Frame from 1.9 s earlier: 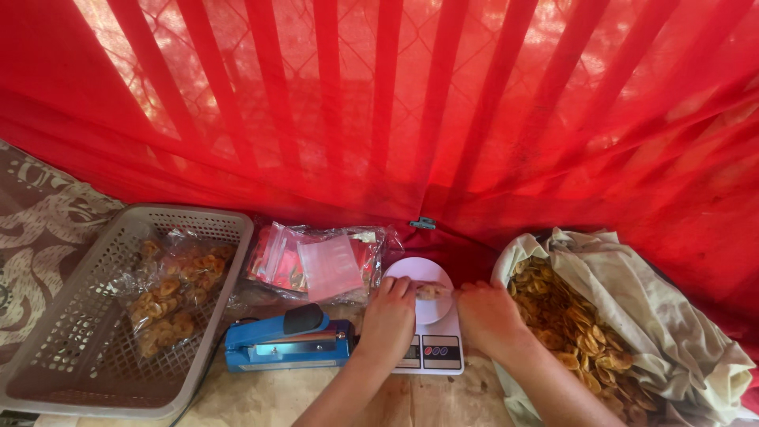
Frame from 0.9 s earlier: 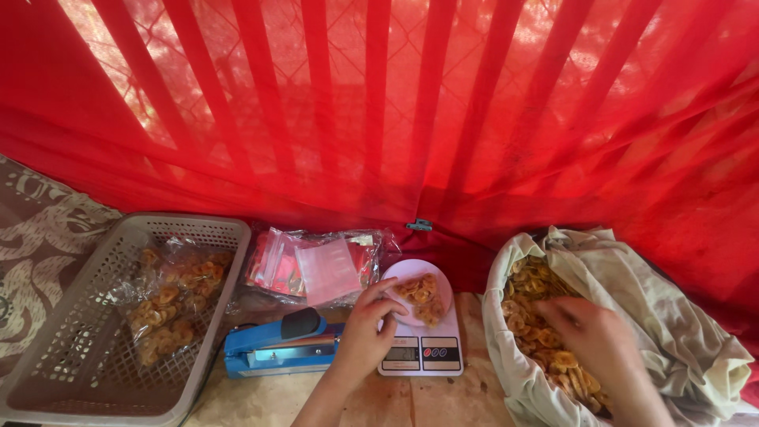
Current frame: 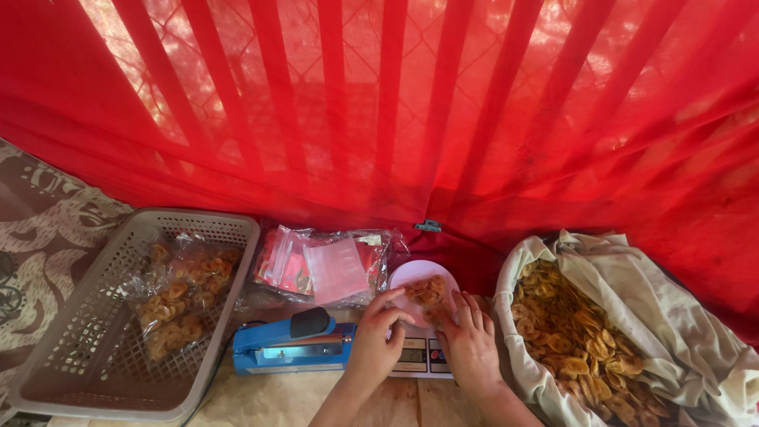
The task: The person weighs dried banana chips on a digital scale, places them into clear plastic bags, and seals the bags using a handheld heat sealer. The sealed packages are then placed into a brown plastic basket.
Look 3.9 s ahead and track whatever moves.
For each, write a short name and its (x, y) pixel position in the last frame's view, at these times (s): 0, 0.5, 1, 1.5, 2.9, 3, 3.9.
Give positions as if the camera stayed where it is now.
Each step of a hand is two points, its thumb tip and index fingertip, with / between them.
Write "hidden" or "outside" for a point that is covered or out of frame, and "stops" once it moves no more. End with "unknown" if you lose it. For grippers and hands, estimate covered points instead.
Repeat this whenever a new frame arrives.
clear bag filled with banana chips: (427, 297) (427, 296) (427, 298) (428, 295) (448, 281) (447, 281) (430, 297)
left hand: (399, 325)/(409, 320) (402, 330)/(412, 324) (398, 328)/(408, 323) (434, 352)/(433, 334) (416, 285)/(402, 255) (422, 299)/(420, 283) (408, 295)/(401, 276)
right hand: (440, 335)/(437, 313) (455, 332)/(447, 314) (569, 323)/(573, 309) (467, 352)/(449, 322) (480, 266)/(469, 268) (473, 266)/(463, 266) (453, 275)/(440, 273)

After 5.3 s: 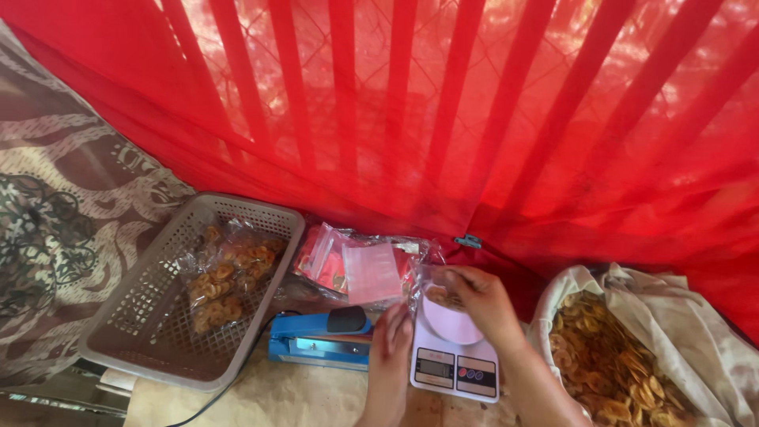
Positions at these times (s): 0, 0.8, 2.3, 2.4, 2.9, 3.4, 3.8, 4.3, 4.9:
clear bag filled with banana chips: (442, 292) (334, 311) (324, 313) (325, 313) (330, 314) (330, 312) (331, 314) (330, 313) (332, 335)
blue heat sealer: (325, 339) (314, 336) (308, 343) (311, 342) (315, 342) (315, 341) (317, 341) (317, 342) (310, 341)
left hand: (406, 328)/(399, 308) (321, 361)/(313, 347) (343, 361)/(304, 344) (343, 361)/(305, 345) (343, 361)/(309, 350) (334, 361)/(326, 350) (340, 361)/(330, 351) (339, 356)/(332, 350) (341, 349)/(326, 341)
right hand: (450, 277)/(440, 274) (349, 370)/(327, 357) (354, 348)/(340, 326) (356, 349)/(344, 327) (359, 348)/(349, 326) (362, 347)/(352, 326) (364, 347)/(353, 327) (360, 348)/(350, 327) (341, 335)/(331, 313)

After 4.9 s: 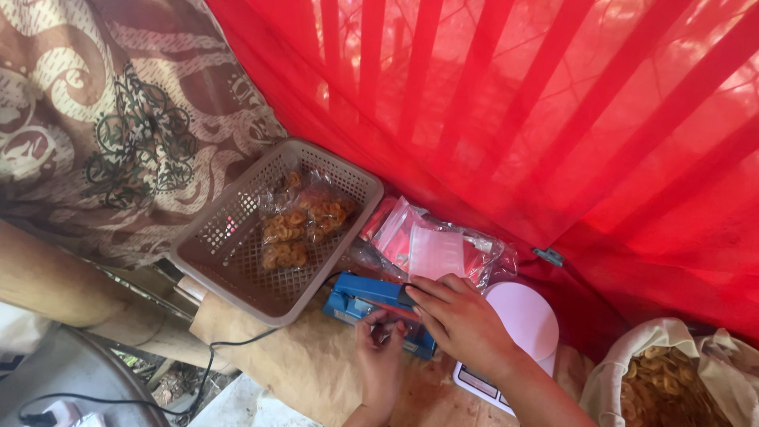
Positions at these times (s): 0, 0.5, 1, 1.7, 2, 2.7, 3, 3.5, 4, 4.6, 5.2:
clear bag filled with banana chips: (394, 311) (397, 296) (398, 290) (395, 295) (394, 294) (442, 309) (511, 333) (525, 340) (525, 343) (439, 288) (298, 218)
left hand: (400, 326)/(386, 314) (396, 329)/(381, 316) (378, 326)/(385, 326) (389, 324)/(395, 332) (389, 323)/(394, 332) (450, 319)/(456, 327) (542, 331)/(539, 345) (556, 348)/(555, 341) (555, 346)/(559, 342) (446, 274)/(452, 282) (404, 223)/(395, 196)
right hand: (418, 316)/(411, 291) (422, 335)/(415, 307) (423, 333)/(418, 311) (424, 332)/(420, 311) (423, 333)/(420, 313) (487, 343)/(487, 289) (520, 364)/(521, 334) (559, 360)/(548, 345) (562, 358)/(548, 348) (537, 349)/(523, 329) (460, 317)/(450, 294)

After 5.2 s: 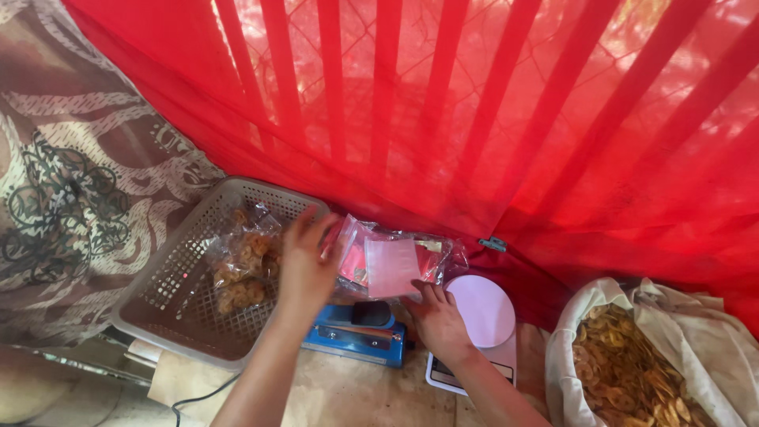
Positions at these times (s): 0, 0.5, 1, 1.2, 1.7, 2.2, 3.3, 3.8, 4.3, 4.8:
small empty clear plastic bag: hidden hidden (511, 315) (527, 325) (527, 350) (591, 378) (569, 365) (555, 356) (561, 362) (561, 362)
small stack of banana chips: hidden hidden hidden hidden hidden hidden hidden hidden (720, 416) (702, 407)
left hand: (341, 241)/(329, 217) (448, 315)/(450, 294) (463, 305)/(458, 282) (497, 323)/(503, 317) (526, 346)/(522, 357) (568, 383)/(575, 370) (555, 379)/(569, 353) (540, 361)/(551, 346) (548, 369)/(559, 348) (547, 369)/(558, 345)
right hand: (417, 319)/(404, 298) (411, 306)/(407, 287) (557, 311)/(548, 302) (576, 322)/(571, 310) (532, 370)/(545, 351) (594, 395)/(591, 369) (672, 414)/(668, 391) outside (755, 424)/(737, 405) (725, 422)/(710, 400)

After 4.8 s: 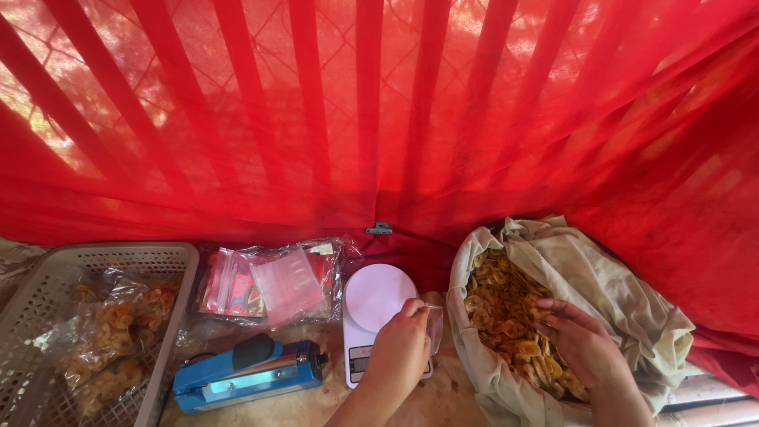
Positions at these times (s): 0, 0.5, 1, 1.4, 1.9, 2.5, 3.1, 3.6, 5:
small empty clear plastic bag: (433, 326) (428, 324) (438, 326) (447, 324) (441, 319) (429, 312) (421, 309) (426, 311) (424, 315)
small stack of banana chips: (541, 313) (533, 299) (533, 305) (532, 310) (534, 305) (537, 300) (496, 298) (515, 309) (542, 308)
left hand: (424, 338)/(427, 312) (419, 333)/(422, 313) (428, 337)/(431, 315) (436, 333)/(443, 313) (433, 330)/(439, 302) (419, 315)/(422, 288) (416, 312)/(413, 284) (416, 313)/(416, 286) (414, 317)/(417, 289)
right hand: (556, 318)/(544, 305) (542, 302)/(535, 286) (551, 317)/(551, 303) (543, 312)/(536, 299) (502, 302)/(494, 284) (547, 301)/(546, 296) (499, 306)/(493, 295) (522, 314)/(514, 301) (540, 304)/(544, 297)

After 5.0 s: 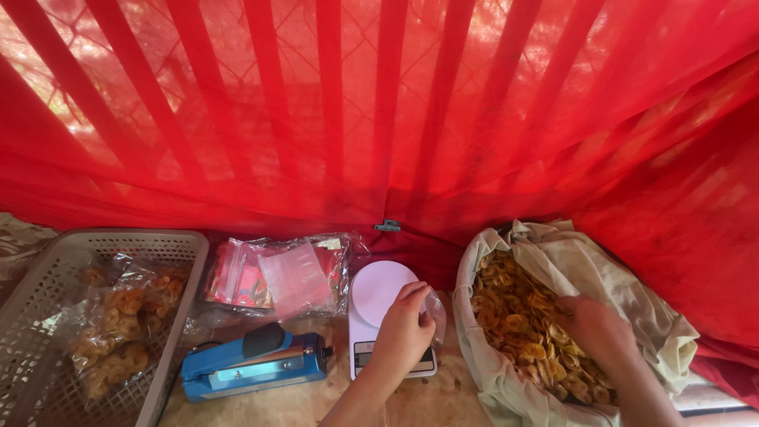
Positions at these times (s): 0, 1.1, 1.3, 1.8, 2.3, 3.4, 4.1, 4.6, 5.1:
small empty clear plastic bag: (434, 313) (435, 317) (436, 318) (449, 322) (479, 324) (491, 329) (490, 328) (491, 322) (488, 320)
small stack of banana chips: (551, 311) (524, 325) (521, 324) (505, 311) (487, 308) (502, 315) (502, 318) (509, 306) (489, 299)
left hand: (424, 314)/(428, 287) (426, 319)/(429, 293) (426, 319)/(428, 293) (445, 327)/(447, 302) (480, 302)/(481, 308) (496, 309)/(496, 308) (496, 312)/(497, 312) (490, 308)/(492, 303) (481, 313)/(484, 304)
right hand: (550, 307)/(554, 300) (531, 337)/(526, 325) (525, 334)/(523, 325) (521, 313)/(514, 307) (494, 329)/(491, 305) (517, 323)/(507, 303) (518, 328)/(512, 306) (512, 324)/(513, 291) (501, 322)/(503, 293)

